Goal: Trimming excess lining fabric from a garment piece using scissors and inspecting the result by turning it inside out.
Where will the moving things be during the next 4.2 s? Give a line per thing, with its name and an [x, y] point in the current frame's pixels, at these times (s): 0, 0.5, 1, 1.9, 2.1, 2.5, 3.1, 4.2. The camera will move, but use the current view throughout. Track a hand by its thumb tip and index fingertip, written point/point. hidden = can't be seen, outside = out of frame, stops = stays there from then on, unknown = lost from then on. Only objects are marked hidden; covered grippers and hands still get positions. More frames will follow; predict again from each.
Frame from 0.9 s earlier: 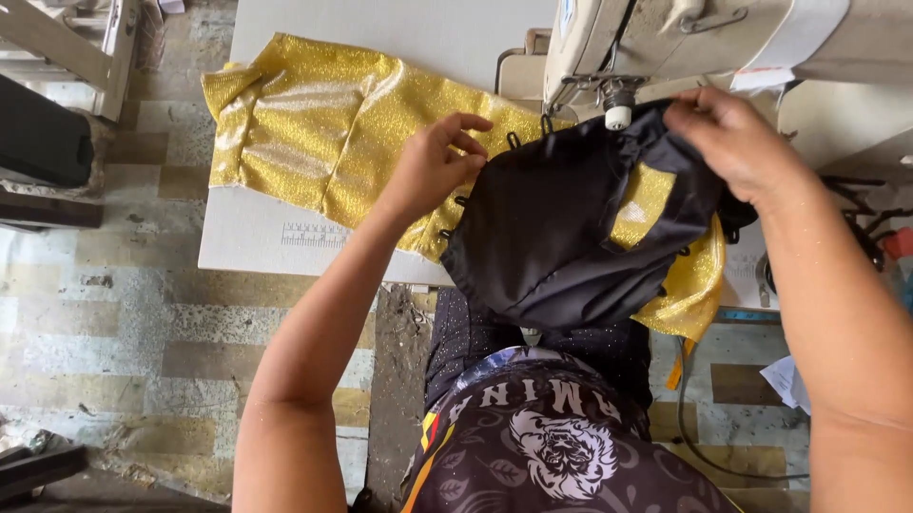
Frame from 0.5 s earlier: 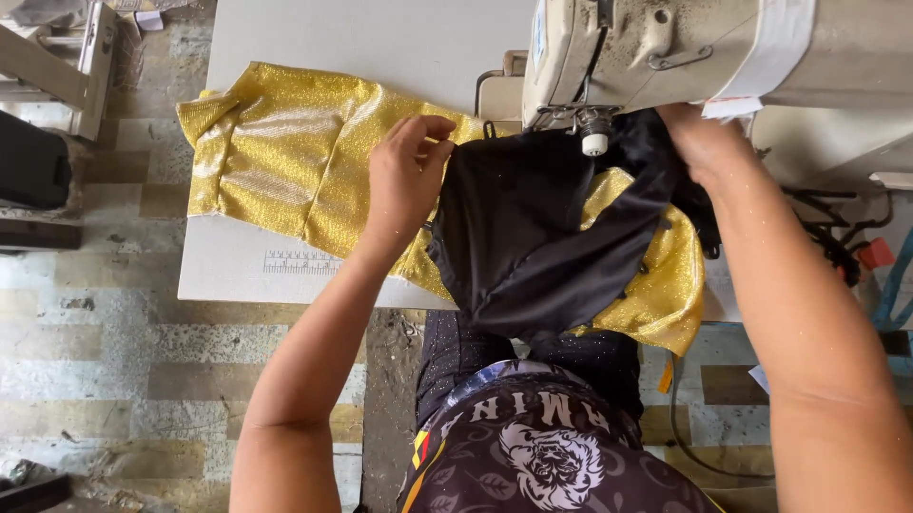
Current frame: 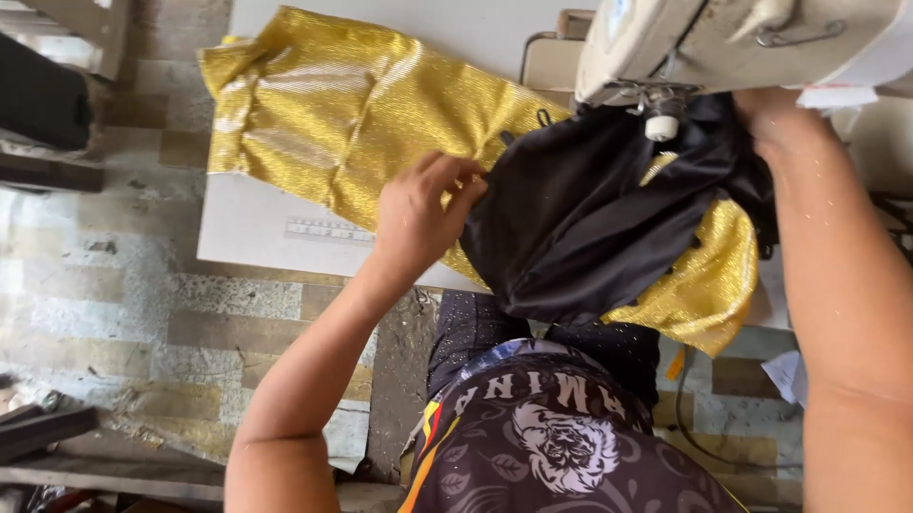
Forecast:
black satin lining piece with loops: [588, 217] [595, 205] [587, 224] [607, 237] [612, 227] [601, 223] [592, 229] [449, 215]
left hand: [486, 187]/[481, 176] [570, 347]/[581, 300] [508, 309]/[512, 297] [554, 265]/[553, 201] [552, 269]/[550, 200] [527, 301]/[519, 296] [532, 318]/[525, 331] [342, 300]/[361, 292]
right hand: [643, 85]/[649, 66] [594, 96]/[600, 85] [705, 66]/[718, 65] [702, 274]/[727, 274] [700, 333]/[704, 322] [700, 250]/[701, 241] [624, 216]/[636, 211] [521, 266]/[518, 262]

